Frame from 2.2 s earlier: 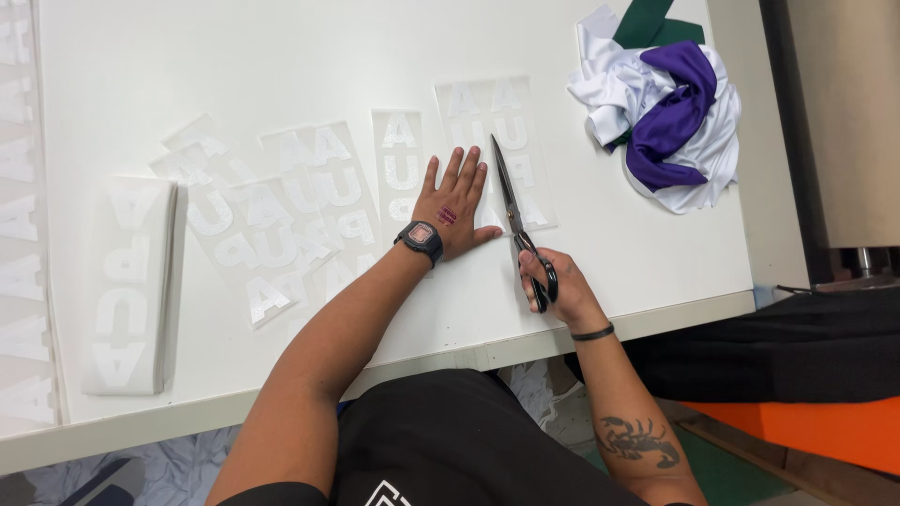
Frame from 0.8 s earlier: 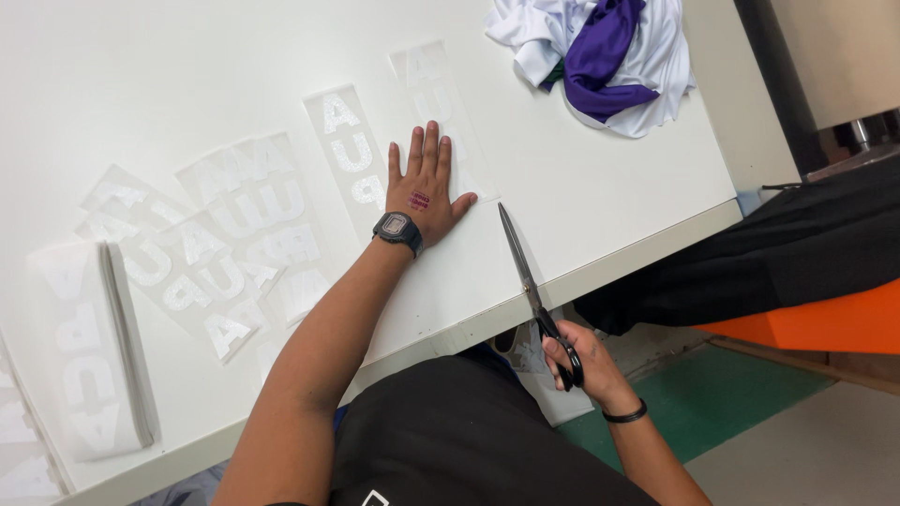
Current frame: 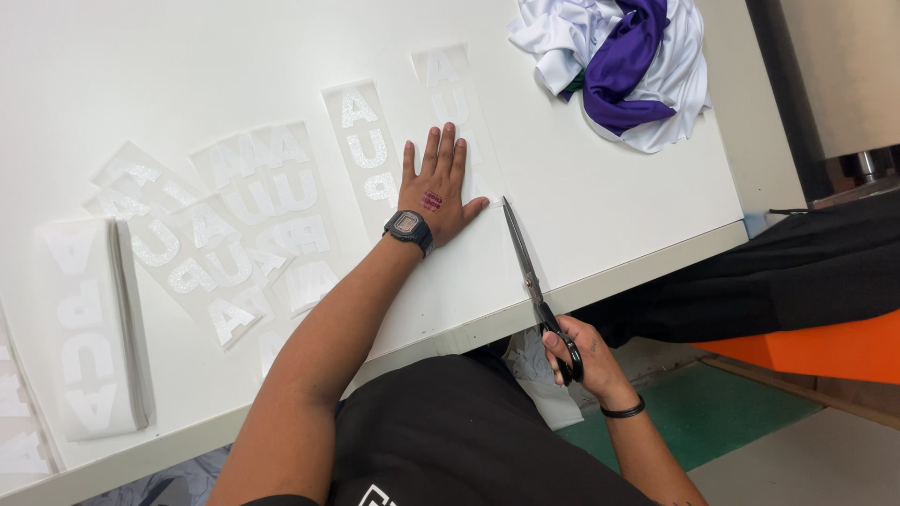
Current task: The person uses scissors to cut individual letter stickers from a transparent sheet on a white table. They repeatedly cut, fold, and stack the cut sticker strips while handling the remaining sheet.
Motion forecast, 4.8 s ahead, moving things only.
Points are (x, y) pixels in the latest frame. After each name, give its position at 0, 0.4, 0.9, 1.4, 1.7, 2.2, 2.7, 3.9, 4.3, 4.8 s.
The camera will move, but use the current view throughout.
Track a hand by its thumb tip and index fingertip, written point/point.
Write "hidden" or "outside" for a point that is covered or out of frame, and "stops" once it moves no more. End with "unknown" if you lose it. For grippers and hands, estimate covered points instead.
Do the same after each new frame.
black scissors: (540, 301) (543, 306) (542, 295) (544, 300) (544, 298) (544, 298) (539, 283) (510, 207) (497, 175) (463, 100)
right hand: (543, 331)/(548, 347) (548, 337)/(551, 351) (548, 325)/(552, 341) (548, 331)/(551, 345) (549, 328)/(552, 345) (549, 327)/(554, 345) (544, 311)/(553, 329) (522, 222)/(523, 247) (508, 181)/(513, 213) (475, 91)/(484, 134)

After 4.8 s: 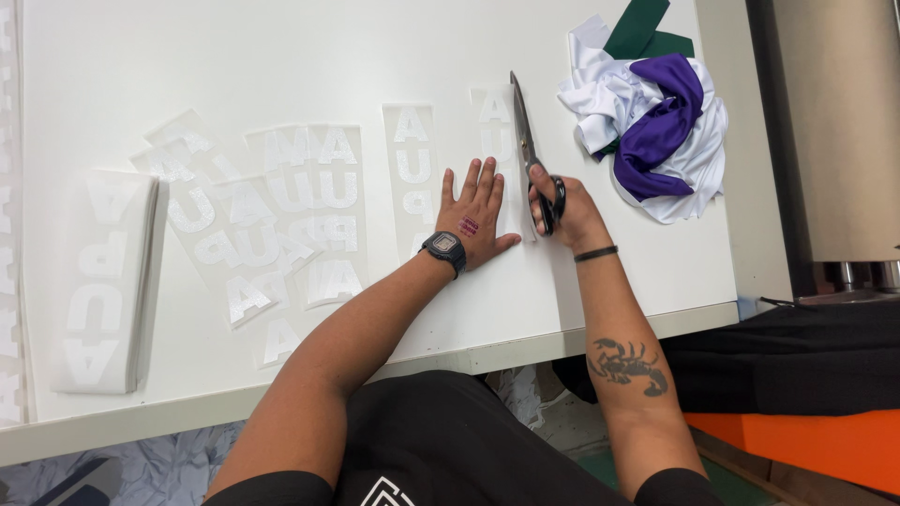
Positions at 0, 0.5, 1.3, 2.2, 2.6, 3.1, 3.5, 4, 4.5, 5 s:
black scissors: (532, 160) (604, 211) (591, 213) (527, 258) stops
bunch of cut letter sticker strips: (263, 225) (263, 225) (263, 225) (323, 235) (291, 239) (276, 259) (302, 248) (302, 252) (333, 261) (344, 247)
right hand: (519, 146)/(518, 185) (609, 247)/(583, 252) (585, 259)/(616, 242) (377, 275)/(375, 229) (350, 230)/(335, 202) (225, 206)/(196, 177) (326, 203)/(306, 146) (328, 220)/(296, 152) (372, 226)/(384, 162) (410, 225)/(441, 167)

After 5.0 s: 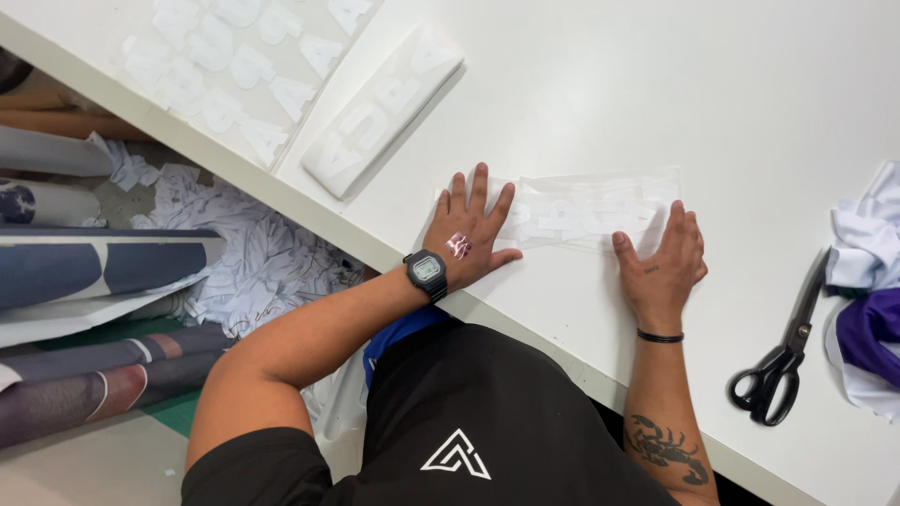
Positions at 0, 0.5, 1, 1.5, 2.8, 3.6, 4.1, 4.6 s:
bunch of cut letter sticker strips: (565, 208) (566, 218) (551, 214) (539, 226) (575, 200) (534, 239) (583, 193) (588, 177)
left hand: (518, 256)/(509, 185) (508, 268)/(499, 185) (520, 256)/(512, 172) (491, 250)/(483, 205) (504, 192)/(512, 170) (480, 252)/(473, 215) (509, 186)/(511, 172) (515, 167)/(528, 139)
right hand: (612, 232)/(680, 203) (607, 235)/(679, 196) (590, 216)/(617, 139) (586, 255)/(597, 184) (643, 224)/(646, 209) (599, 257)/(612, 208) (650, 225)/(662, 221) (631, 224)/(642, 204)

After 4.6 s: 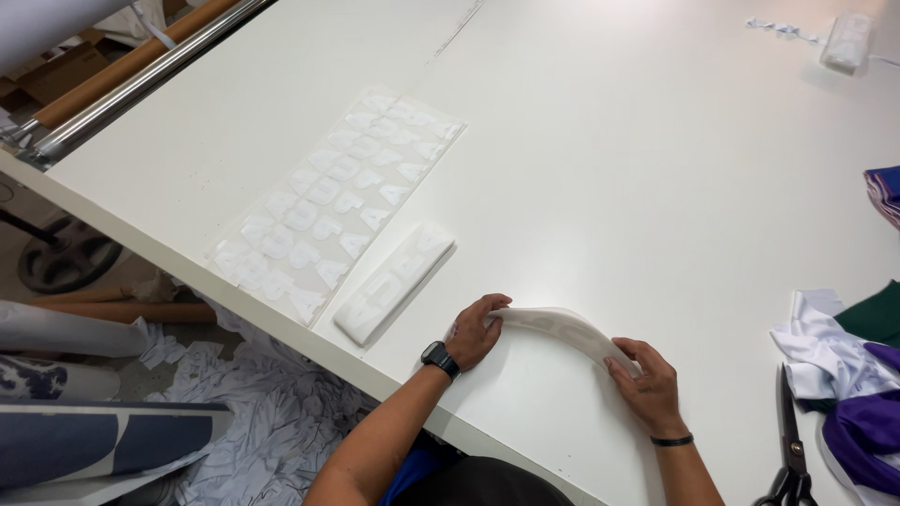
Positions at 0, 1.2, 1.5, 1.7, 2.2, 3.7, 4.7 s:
bunch of cut letter sticker strips: (565, 326) (558, 342) (553, 335) (552, 337) (545, 345) (419, 334) (390, 286)
left hand: (502, 318)/(509, 297) (507, 296)/(504, 288) (513, 297)/(510, 291) (510, 295)/(510, 291) (504, 324)/(508, 307) (378, 315)/(421, 317) (332, 300)/(327, 281)
right hand: (607, 360)/(612, 343) (589, 372)/(621, 337) (586, 365)/(606, 341) (591, 365)/(606, 343) (596, 367)/(605, 353) (414, 255)/(419, 244) (382, 216)/(399, 209)

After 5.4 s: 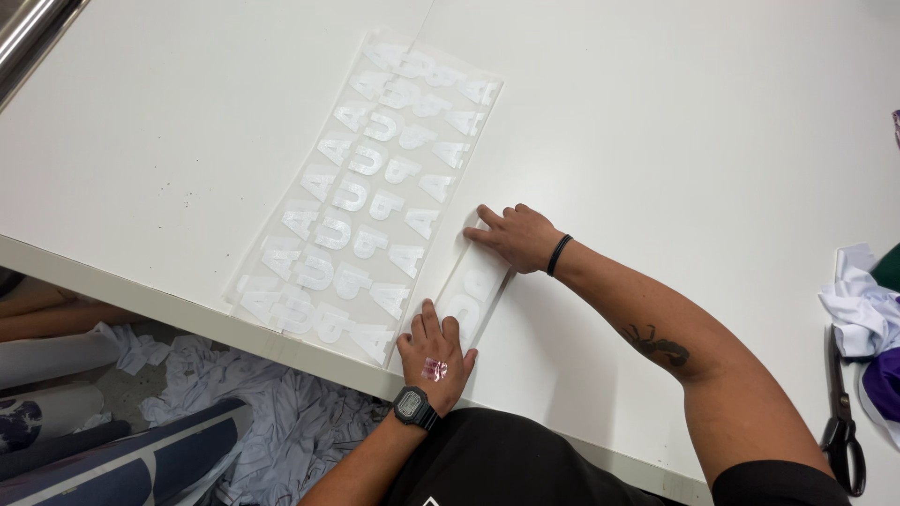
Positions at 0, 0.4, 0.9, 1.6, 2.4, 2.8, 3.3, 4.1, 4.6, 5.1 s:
black scissors: (840, 416) (840, 416) (840, 416) (840, 416) (840, 416) (840, 416) (840, 416) (798, 422) (801, 414) outside
transparent sheet of white letters: (368, 200) (368, 200) (370, 188) (368, 184) (371, 177) (380, 165) (608, 110) (656, 309) (660, 295) (688, 316)
left hand: (472, 353)/(444, 325) (435, 296)/(393, 267) (366, 268)/(368, 260) (374, 270)/(369, 267) (365, 257)/(360, 262) (387, 179)/(389, 151) (839, 252)/(818, 257) (594, 402)/(594, 360) (603, 396)/(605, 353) (613, 399)/(619, 362)
right hand: (509, 254)/(462, 230) (500, 272)/(478, 189) (600, 240)/(600, 222) (590, 250)/(589, 237) (598, 245)/(595, 235) (633, 271)/(618, 259) (764, 454)/(735, 422) (833, 451)/(846, 445) (840, 468)/(862, 455) outside

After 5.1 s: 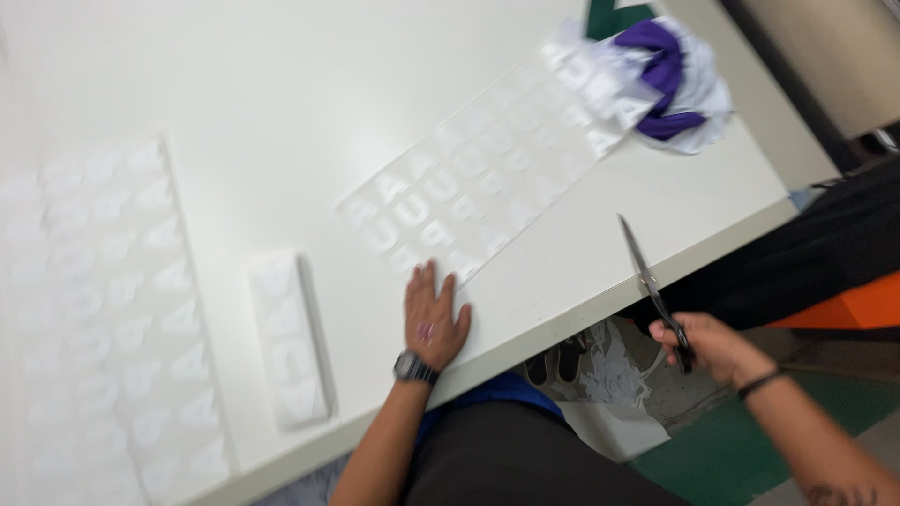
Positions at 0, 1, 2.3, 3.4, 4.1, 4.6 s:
black scissors: (657, 299) (534, 360) (534, 357) (496, 304) (458, 255) (430, 215)
transparent sheet of white letters: (492, 176) (504, 177) (502, 164) (496, 158) (491, 156) (501, 144)
left hand: (468, 303)/(451, 270) (441, 293)/(406, 256) (456, 288)/(408, 249) (459, 284)/(410, 242) (458, 278)/(410, 237) (455, 284)/(407, 244)
right hand: (645, 327)/(655, 336) (535, 395)/(551, 403) (535, 386)/(558, 399) (486, 324)/(503, 343) (437, 267)/(455, 290) (411, 220)/(428, 247)

